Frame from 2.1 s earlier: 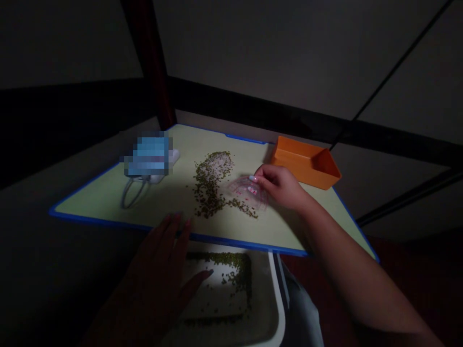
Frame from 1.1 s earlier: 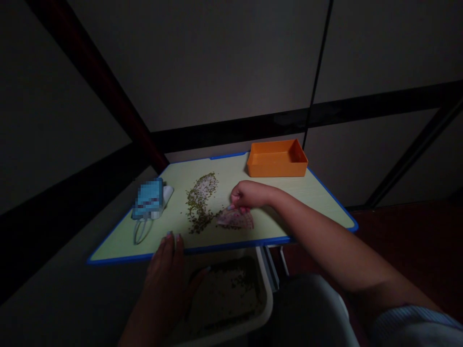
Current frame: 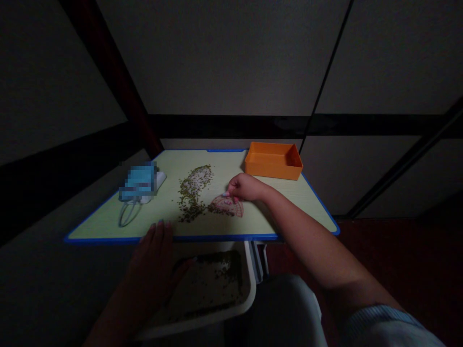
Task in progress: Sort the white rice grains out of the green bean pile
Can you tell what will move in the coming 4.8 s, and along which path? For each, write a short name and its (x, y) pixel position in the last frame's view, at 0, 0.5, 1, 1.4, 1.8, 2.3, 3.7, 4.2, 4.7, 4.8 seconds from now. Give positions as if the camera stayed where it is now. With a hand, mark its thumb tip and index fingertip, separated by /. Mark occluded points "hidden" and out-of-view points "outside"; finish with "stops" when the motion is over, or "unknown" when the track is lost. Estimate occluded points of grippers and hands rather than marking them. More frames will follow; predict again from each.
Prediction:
clear pink plastic protractor: (226, 205) (225, 211) (231, 200) (233, 207) (232, 208) (241, 197) (221, 205) (225, 211) (229, 206) (230, 203)
right hand: (226, 195)/(232, 200) (224, 200)/(230, 205) (232, 189)/(236, 195) (232, 197)/(236, 201) (231, 198)/(237, 201) (245, 187)/(243, 191) (218, 194)/(223, 199) (219, 199)/(224, 204) (225, 195)/(230, 199) (226, 192)/(231, 196)

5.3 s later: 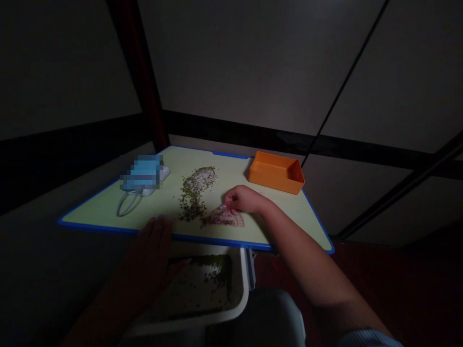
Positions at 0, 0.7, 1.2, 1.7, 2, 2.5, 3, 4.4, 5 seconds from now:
clear pink plastic protractor: (226, 217) (229, 207) (225, 212) (229, 207) (226, 210) (227, 207) (219, 210) (225, 195) (202, 234)
right hand: (227, 208)/(228, 212) (232, 196)/(233, 201) (224, 203)/(229, 207) (230, 196)/(234, 200) (227, 201)/(231, 205) (226, 196)/(230, 201) (217, 201)/(221, 205) (233, 188)/(235, 194) (216, 245)/(216, 241)

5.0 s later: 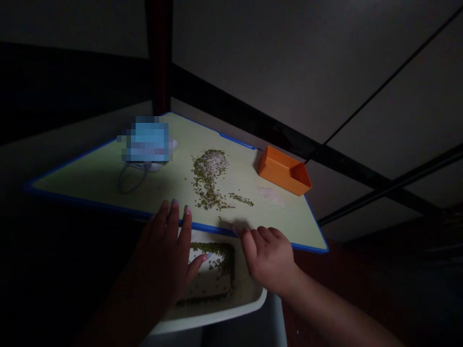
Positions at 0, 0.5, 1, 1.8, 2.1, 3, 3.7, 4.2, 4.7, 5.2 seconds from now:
clear pink plastic protractor: (229, 227) (231, 228) (222, 232) (232, 222) (248, 214) (261, 214) (248, 191) (241, 199) (259, 219) (251, 212)
right hand: (246, 240)/(243, 235) (239, 239)/(240, 226) (231, 251)/(229, 241) (238, 236)/(234, 225) (256, 225)/(252, 215) (261, 223)/(263, 221) (251, 193)/(257, 196) (246, 205)/(248, 204) (263, 226)/(262, 222) (256, 221)/(252, 213)

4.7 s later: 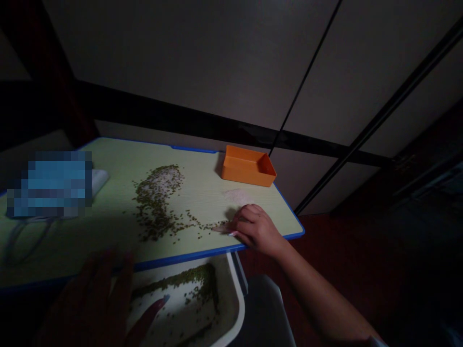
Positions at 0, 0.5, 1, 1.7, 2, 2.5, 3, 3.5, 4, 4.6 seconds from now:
clear pink plastic protractor: (226, 228) (214, 224) (206, 223) (231, 216) (249, 212) (228, 224) (216, 232) (215, 230) (212, 232) (207, 233)
right hand: (230, 235)/(230, 230) (220, 233)/(217, 224) (214, 228)/(210, 222) (241, 214)/(236, 210) (257, 210)/(252, 207) (240, 224)/(231, 219) (228, 229)/(220, 226) (227, 227)/(219, 224) (225, 227)/(217, 226) (222, 227)/(213, 225)

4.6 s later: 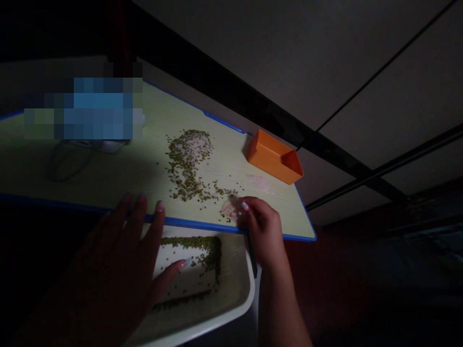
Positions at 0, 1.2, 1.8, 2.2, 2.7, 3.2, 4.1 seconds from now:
clear pink plastic protractor: (231, 209) (220, 210) (214, 214) (211, 210) (259, 206) (239, 209) (236, 202)
right hand: (247, 208)/(238, 203) (234, 206)/(224, 202) (231, 209)/(220, 206) (226, 207)/(215, 203) (270, 206)/(267, 203) (252, 210)/(250, 213) (240, 212)/(235, 210)

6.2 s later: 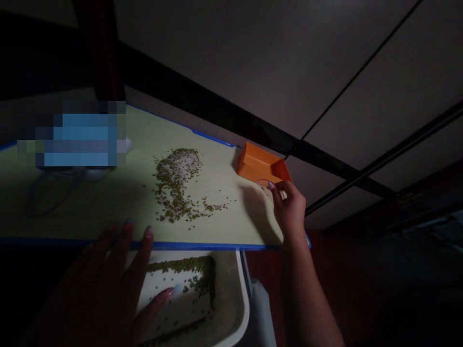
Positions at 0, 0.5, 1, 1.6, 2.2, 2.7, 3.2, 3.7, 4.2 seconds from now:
clear pink plastic protractor: (263, 189) (220, 180) (212, 205) (245, 209) (258, 209) (256, 209) (252, 213) stops
left hand: (171, 284)/(152, 234) (159, 279)/(151, 234) (161, 272)/(151, 230) (165, 273)/(148, 230) (166, 270)/(147, 228) (168, 270)/(146, 228) (166, 270)/(146, 229) stops
right hand: (270, 185)/(270, 190) (224, 177)/(225, 180) (212, 198)/(215, 200) (242, 204)/(245, 202) (259, 206)/(261, 206) (255, 205)/(257, 206) (251, 210)/(254, 209) stops

